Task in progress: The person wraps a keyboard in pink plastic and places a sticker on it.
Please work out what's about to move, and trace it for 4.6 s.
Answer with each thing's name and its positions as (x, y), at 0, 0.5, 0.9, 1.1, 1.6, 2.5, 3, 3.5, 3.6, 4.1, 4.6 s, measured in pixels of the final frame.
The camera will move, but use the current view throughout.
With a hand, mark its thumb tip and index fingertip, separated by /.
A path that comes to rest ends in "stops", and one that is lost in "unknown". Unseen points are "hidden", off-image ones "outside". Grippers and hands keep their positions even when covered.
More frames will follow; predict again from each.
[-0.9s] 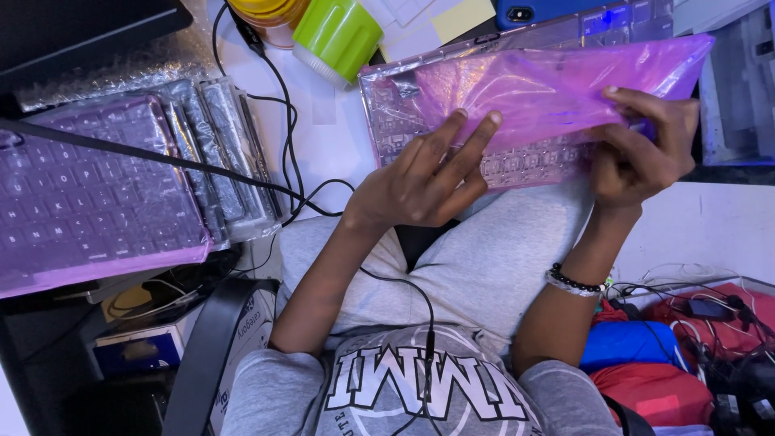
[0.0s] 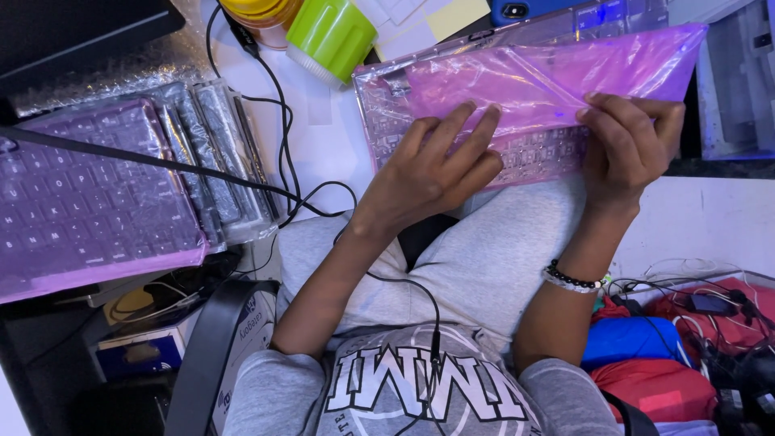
keyboard in pink plastic sleeve: (527, 103) (526, 102) (524, 102) (521, 104) (522, 107) (516, 116) (519, 114) (521, 110) (521, 110) (512, 97) (515, 105)
left hand: (495, 146)/(481, 150) (486, 137)/(494, 114) (504, 171)/(494, 119) (503, 165)/(490, 121) (479, 156)/(486, 135) (506, 194)/(489, 149) (507, 194)/(488, 146) (504, 189)/(495, 142) (504, 188)/(494, 141) (483, 169)/(475, 125) (548, 101)/(600, 67)
right hand: (594, 110)/(584, 108) (593, 98)/(578, 100) (590, 99)/(576, 102) (587, 103)/(580, 106) (577, 104)/(575, 115) (657, 157)/(621, 127) (670, 163)/(671, 135) (509, 184)/(534, 128) (517, 179)/(538, 127) (511, 159)/(525, 112) (554, 146)/(530, 121)

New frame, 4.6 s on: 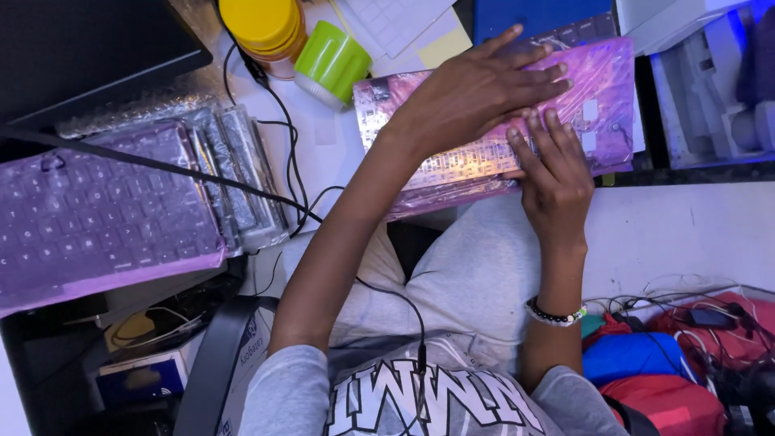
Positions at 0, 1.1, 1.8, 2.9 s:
keyboard in pink plastic sleeve: (496, 121) (490, 122) (488, 129) (481, 134)
white and yellow sticker sheet: (421, 42) (424, 25) outside outside
left hand: (525, 117)/(566, 87) (515, 136)/(517, 131) (523, 138)/(560, 117) (525, 140)/(561, 111)
right hand: (533, 156)/(511, 134) (419, 54)/outside outside (515, 19)/outside

